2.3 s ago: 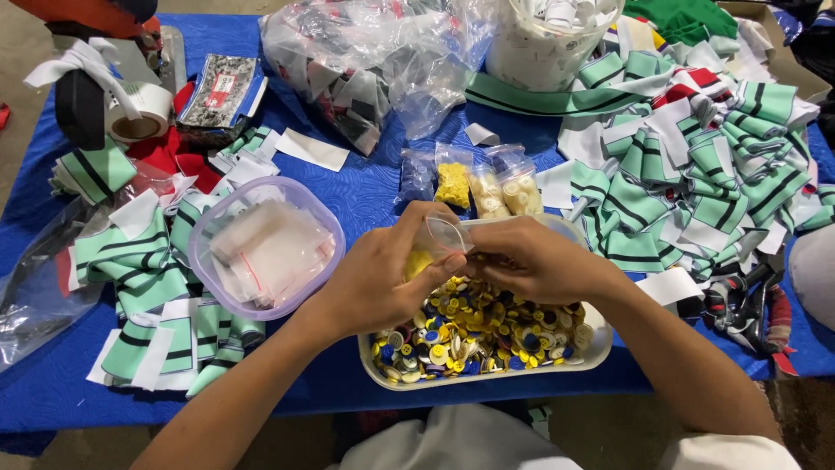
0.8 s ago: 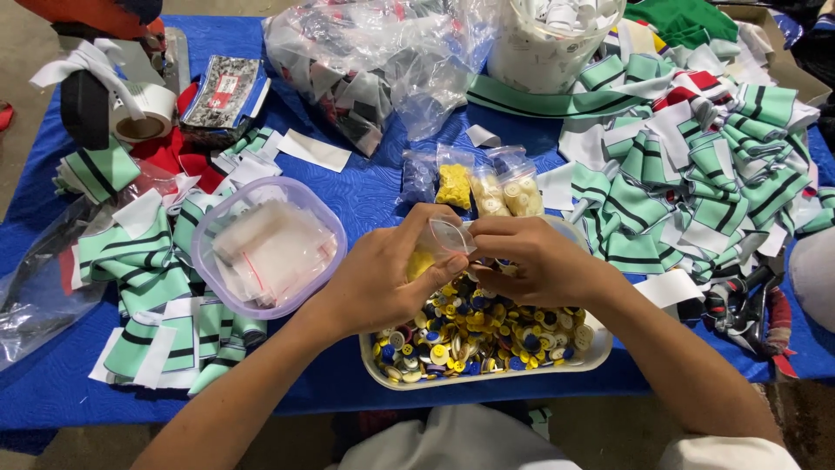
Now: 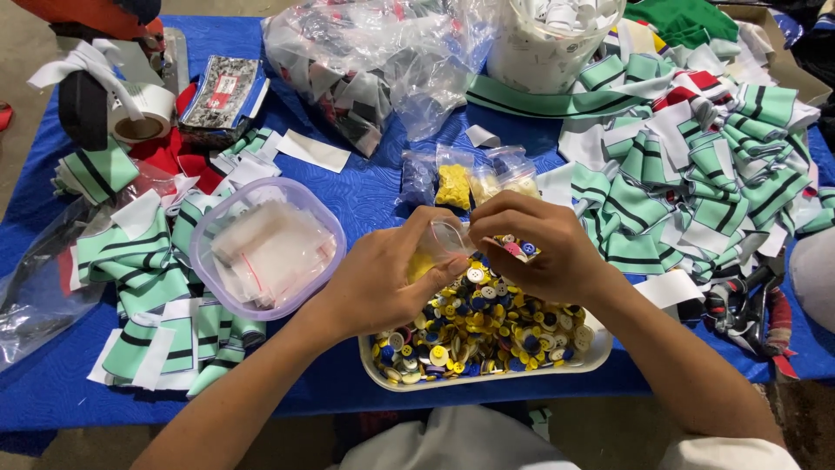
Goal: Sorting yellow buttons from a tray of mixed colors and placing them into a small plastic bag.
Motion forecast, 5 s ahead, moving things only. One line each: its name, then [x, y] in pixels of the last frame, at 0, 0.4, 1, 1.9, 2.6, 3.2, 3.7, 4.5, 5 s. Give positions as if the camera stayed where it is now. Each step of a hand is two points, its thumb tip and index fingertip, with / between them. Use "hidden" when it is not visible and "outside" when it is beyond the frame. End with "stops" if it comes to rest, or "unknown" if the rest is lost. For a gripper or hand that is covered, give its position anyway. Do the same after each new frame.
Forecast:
small clear zip bag of yellow buttons: [437, 248] [445, 266] [442, 242] [442, 233] [440, 236] [433, 242] stops
left hand: [463, 265]/[460, 228] [460, 287]/[463, 255] [442, 279]/[457, 226] [459, 262]/[456, 214] [451, 257]/[456, 214] [458, 260]/[457, 210] stops
right hand: [483, 244]/[465, 242] [477, 250]/[466, 251] [497, 220]/[477, 215] [473, 264]/[463, 266] [468, 296]/[457, 291] [486, 233]/[462, 226] [480, 262]/[451, 249] [460, 274]/[447, 272] [466, 270]/[449, 257]

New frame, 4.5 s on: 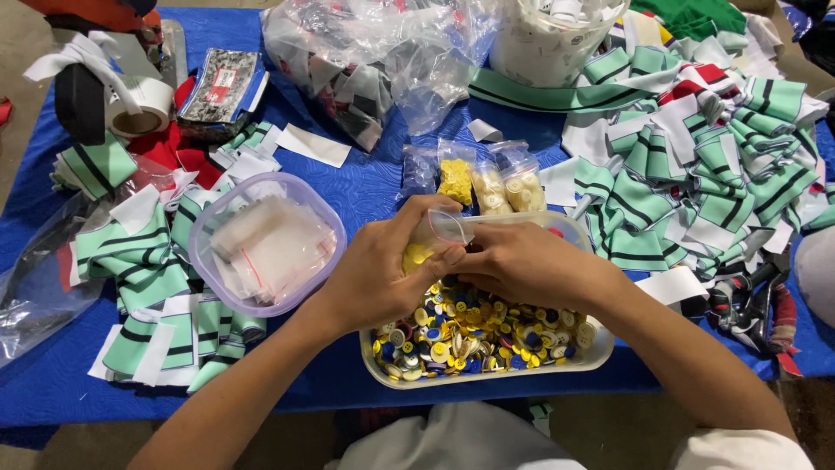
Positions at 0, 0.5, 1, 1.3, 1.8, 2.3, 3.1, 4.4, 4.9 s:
small clear zip bag of yellow buttons: [436, 239] [437, 240] [438, 242] [440, 241] [443, 245] [444, 244] [447, 236] [451, 254] [460, 249]
left hand: [461, 257]/[459, 211] [461, 256]/[461, 211] [461, 259]/[462, 213] [462, 260]/[463, 215] [468, 268]/[470, 216] [463, 262]/[469, 226] [461, 269]/[462, 207] [465, 277]/[472, 232] [459, 280]/[474, 235]
right hand: [461, 271]/[449, 269] [468, 267]/[451, 254] [479, 275]/[472, 268] [486, 264]/[480, 254] [498, 233]/[483, 229] [496, 233]/[476, 225] [485, 269]/[482, 263] [495, 237]/[482, 232] [490, 252]/[476, 246]

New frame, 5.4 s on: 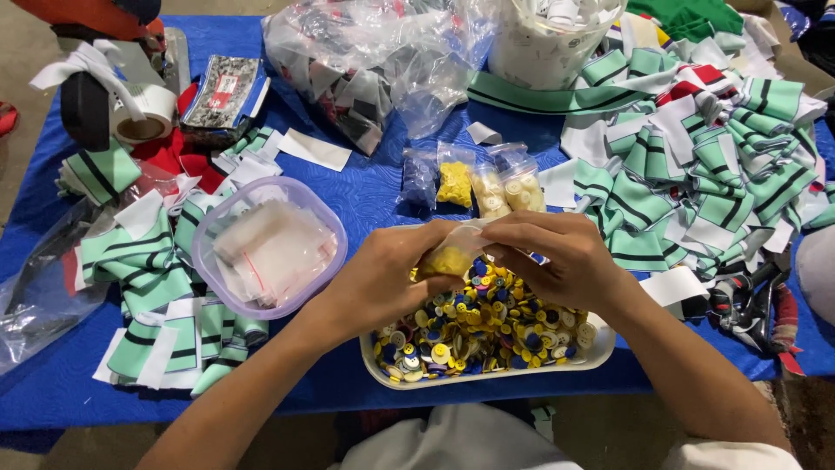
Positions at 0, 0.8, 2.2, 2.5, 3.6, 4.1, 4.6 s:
left hand: [460, 285]/[469, 239] [461, 272]/[470, 218] [465, 273]/[465, 230] [468, 277]/[460, 244] [469, 282]/[473, 244] stops
right hand: [497, 242]/[473, 234] [471, 307]/[456, 282] [489, 256]/[459, 248] [492, 247]/[475, 237] [493, 234]/[479, 238] [480, 291]/[461, 278] [487, 256]/[460, 247]

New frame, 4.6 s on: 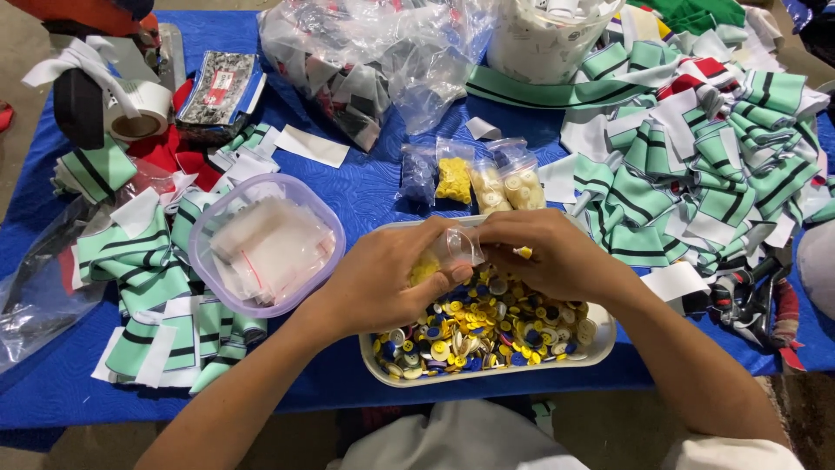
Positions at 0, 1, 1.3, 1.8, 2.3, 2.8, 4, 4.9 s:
right hand: [487, 252]/[459, 243] [488, 248]/[454, 234] [490, 261]/[467, 255] [484, 278]/[481, 275] [488, 284]/[478, 276] [497, 251]/[470, 254] [486, 266]/[462, 255] [489, 240]/[468, 232]

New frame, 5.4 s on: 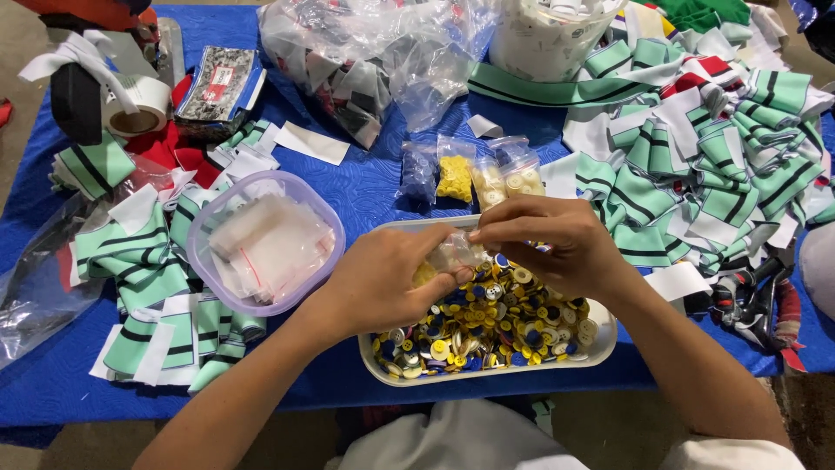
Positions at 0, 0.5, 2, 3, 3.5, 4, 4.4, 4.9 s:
small clear zip bag of yellow buttons: [446, 256] [451, 253] [449, 248] [439, 236] [438, 246] stops
left hand: [462, 279]/[465, 239] [449, 286]/[475, 224] [457, 270]/[469, 218] [454, 256]/[459, 209] [461, 267]/[462, 217] [455, 266]/[463, 224] [454, 265]/[463, 222] [460, 261]/[460, 217]
right hand: [491, 239]/[472, 240] [490, 242]/[473, 239] [441, 449]/[367, 440] [471, 318]/[445, 286] [481, 256]/[452, 257] [488, 259]/[456, 261] [480, 247]/[455, 243] [489, 251]/[459, 250]

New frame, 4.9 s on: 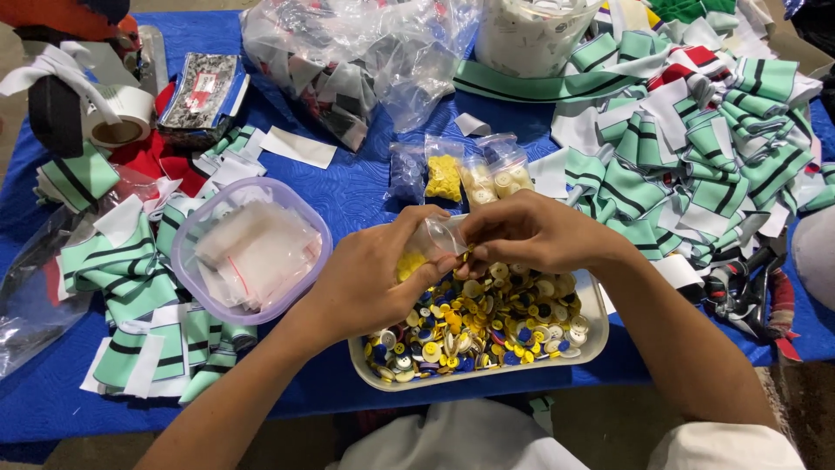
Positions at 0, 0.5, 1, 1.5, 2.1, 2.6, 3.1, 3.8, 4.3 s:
small clear zip bag of yellow buttons: [427, 248] [426, 254] [430, 257] [440, 253] [440, 236] [428, 227] [419, 228] [425, 242] [430, 250]
left hand: [447, 262]/[446, 218] [451, 271]/[447, 230] [450, 277]/[448, 242] [438, 290]/[465, 221] [454, 269]/[455, 205] [437, 256]/[441, 202] [431, 244]/[435, 203] [444, 251]/[442, 208] [449, 269]/[450, 231]
right hand: [477, 251]/[447, 251] [482, 234]/[461, 231] [471, 255]/[441, 248] [496, 200]/[480, 187] [451, 303]/[427, 265] [467, 250]/[446, 249] [477, 236]/[453, 237] [476, 236]/[462, 227] [477, 234]/[459, 222]

